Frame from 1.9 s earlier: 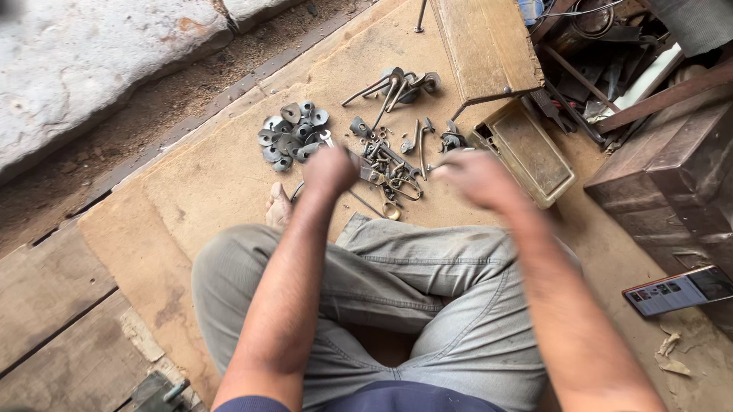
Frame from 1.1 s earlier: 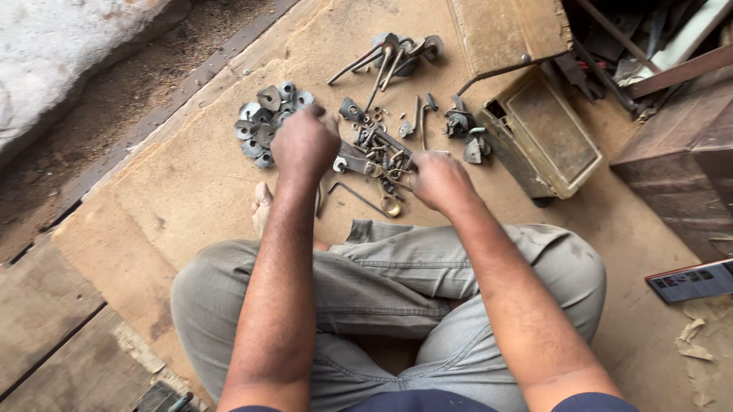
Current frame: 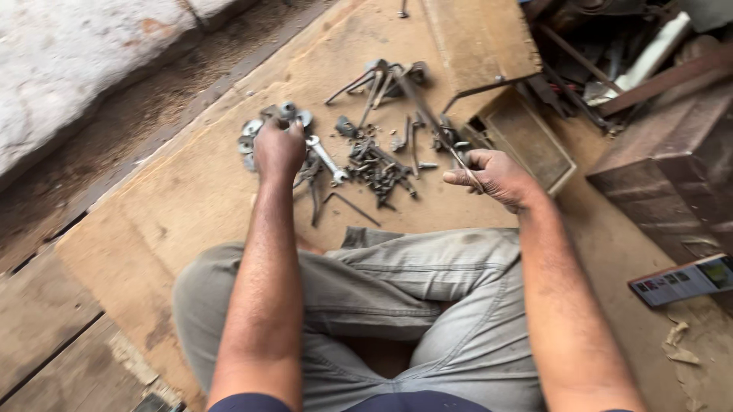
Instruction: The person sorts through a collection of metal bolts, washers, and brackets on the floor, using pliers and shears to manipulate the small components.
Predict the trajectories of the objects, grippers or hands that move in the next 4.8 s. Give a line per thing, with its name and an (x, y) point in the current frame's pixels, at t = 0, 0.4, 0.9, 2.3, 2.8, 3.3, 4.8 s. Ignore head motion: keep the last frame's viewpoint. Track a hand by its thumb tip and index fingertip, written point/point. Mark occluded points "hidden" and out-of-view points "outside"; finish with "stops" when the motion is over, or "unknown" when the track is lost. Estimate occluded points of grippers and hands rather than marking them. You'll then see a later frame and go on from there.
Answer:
large metal shears with brass handles: (442, 137) (542, 96) (528, 84) (367, 181) (367, 192) (372, 186) (362, 183)
small rounded metal bracket with hole: (461, 162) (461, 162) hidden (345, 149) (342, 160) (356, 164) (344, 169)
left hand: (300, 125)/(286, 126) (402, 166)/(394, 154) (453, 153)/(445, 153) (347, 153)/(350, 153) (350, 157)/(353, 156) (352, 164)/(355, 164) (338, 159)/(343, 166)
right hand: (442, 180)/(454, 177) (508, 129)/(523, 142) (502, 123)/(510, 130) (368, 202)/(360, 224) (376, 207)/(364, 230) (372, 207)/(364, 226) (361, 226)/(372, 232)

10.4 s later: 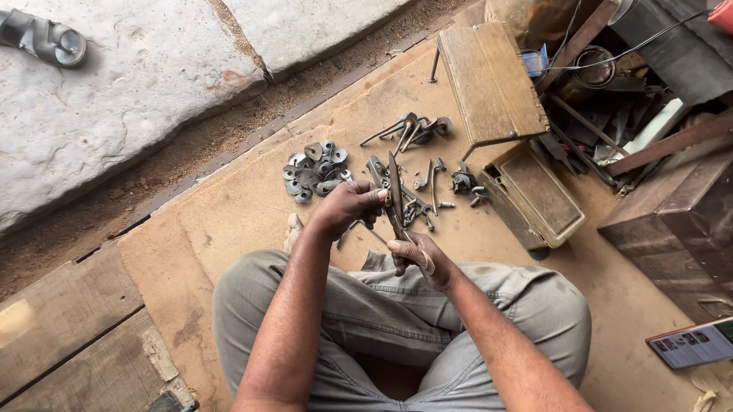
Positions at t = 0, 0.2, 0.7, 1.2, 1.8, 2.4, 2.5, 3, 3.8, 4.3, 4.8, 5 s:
large metal shears with brass handles: (396, 206) (407, 216) (415, 200) (398, 211) (395, 212) (395, 206) (395, 204) (396, 205) (397, 207) (393, 211) (371, 204) (353, 193)
small rounded metal bracket with hole: (385, 197) (394, 194) (416, 187) (391, 202) (385, 200) (387, 197) (388, 196) (390, 201) (389, 195) (382, 205) (364, 185) (349, 177)
left hand: (386, 193)/(386, 202) (390, 189)/(388, 201) (405, 195)/(400, 189) (390, 203)/(387, 195) (384, 203)/(383, 197) (385, 195)/(383, 191) (386, 196)/(383, 192) (389, 204)/(385, 203) (387, 197)/(383, 190) (385, 206)/(383, 203) (358, 189)/(358, 185) (339, 180)/(338, 174)
right hand: (394, 244)/(397, 256) (404, 246)/(406, 251) (406, 230)/(404, 241) (390, 235)/(392, 250) (388, 241)/(396, 253) (386, 236)/(396, 251) (388, 235)/(396, 251) (396, 230)/(395, 251) (389, 238)/(398, 250) (389, 236)/(390, 255) (363, 227)/(375, 242) (351, 221)/(357, 232)

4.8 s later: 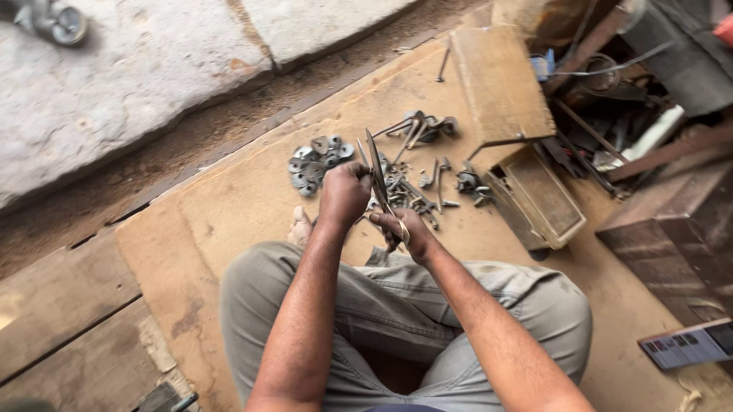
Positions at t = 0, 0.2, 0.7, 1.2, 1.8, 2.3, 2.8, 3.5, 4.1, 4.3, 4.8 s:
large metal shears with brass handles: (381, 192) (357, 182) (341, 183) (343, 172) (345, 182) (354, 166) (349, 169) (470, 167) (554, 149) (599, 138) (609, 125)
small rounded metal bracket with hole: (370, 174) (353, 165) (338, 168) (335, 166) (335, 170) (352, 161) (359, 164) (367, 154) stops
left hand: (369, 177)/(369, 173) (349, 167)/(348, 161) (336, 169)/(335, 165) (330, 168)/(336, 163) (329, 174)/(332, 164) (347, 158)/(349, 155) (348, 158)/(350, 155) (367, 174)/(365, 178) (431, 196)/(421, 197) (459, 199)/(453, 197) (501, 193)/(505, 190)
right hand: (373, 215)/(385, 231) (360, 210)/(366, 220) (342, 212)/(354, 222) (338, 204)/(348, 216) (342, 213)/(349, 222) (346, 195)/(355, 211) (357, 199)/(363, 212) (460, 202)/(476, 212) (510, 197)/(526, 201) (542, 186)/(558, 189) (536, 181)/(552, 186)

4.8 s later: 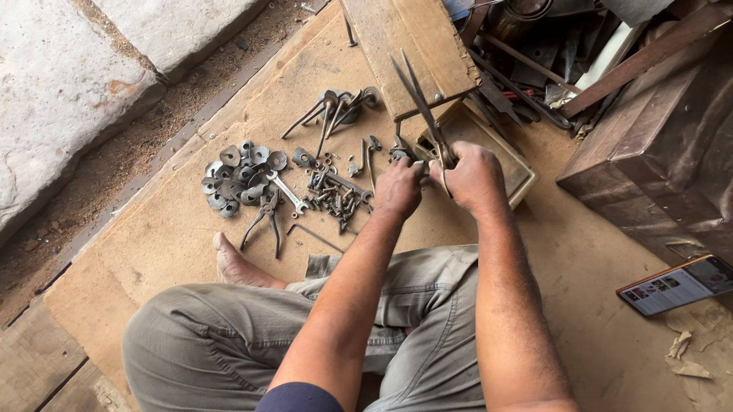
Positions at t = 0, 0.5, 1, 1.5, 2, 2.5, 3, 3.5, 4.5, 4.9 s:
large metal shears with brass handles: (432, 122) (408, 145) (343, 225) (350, 234) stops
thin L-shaped metal rod: (315, 236) (315, 236) (315, 236) (315, 236) (330, 219) (350, 195) (341, 188) (341, 187) (326, 200) (325, 203)
small grey metal bracket: (419, 168) (374, 174) (221, 173) hidden hidden hidden hidden hidden hidden hidden
left hand: (416, 177)/(420, 173) (362, 177)/(365, 179) (209, 190)/(217, 178) (268, 183)/(262, 173) (284, 182)/(281, 179) (307, 214)/(311, 205) (320, 219)/(324, 211) (321, 220)/(324, 212) (317, 224)/(316, 213) (316, 224)/(313, 223)
right hand: (432, 167)/(450, 168) (418, 181)/(430, 174) (397, 238)/(403, 223) (349, 227)/(345, 220) (335, 234)/(337, 226) (355, 192)/(352, 185) (340, 191)/(340, 188) (335, 192)/(337, 190) (349, 186)/(342, 178) (359, 183)/(346, 176)

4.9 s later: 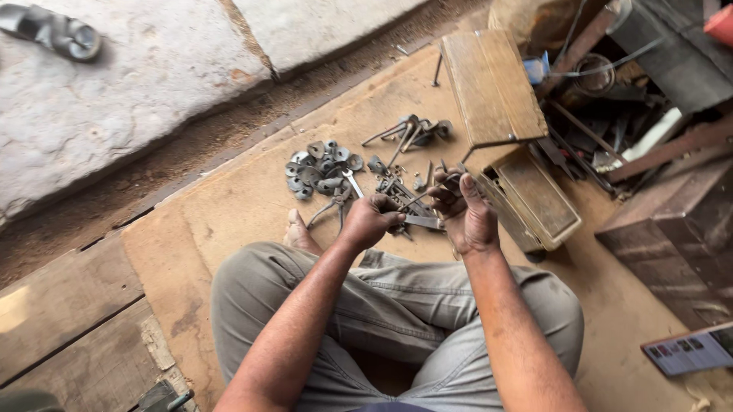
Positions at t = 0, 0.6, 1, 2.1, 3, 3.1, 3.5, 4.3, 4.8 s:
thin L-shaped metal rod: (423, 196) (425, 202) (422, 198) (416, 187) (416, 178) stops
right hand: (468, 179)/(453, 173) (452, 171)/(444, 164) (441, 176)/(438, 177) (440, 153)/(435, 149) (428, 164)/(426, 158) stops

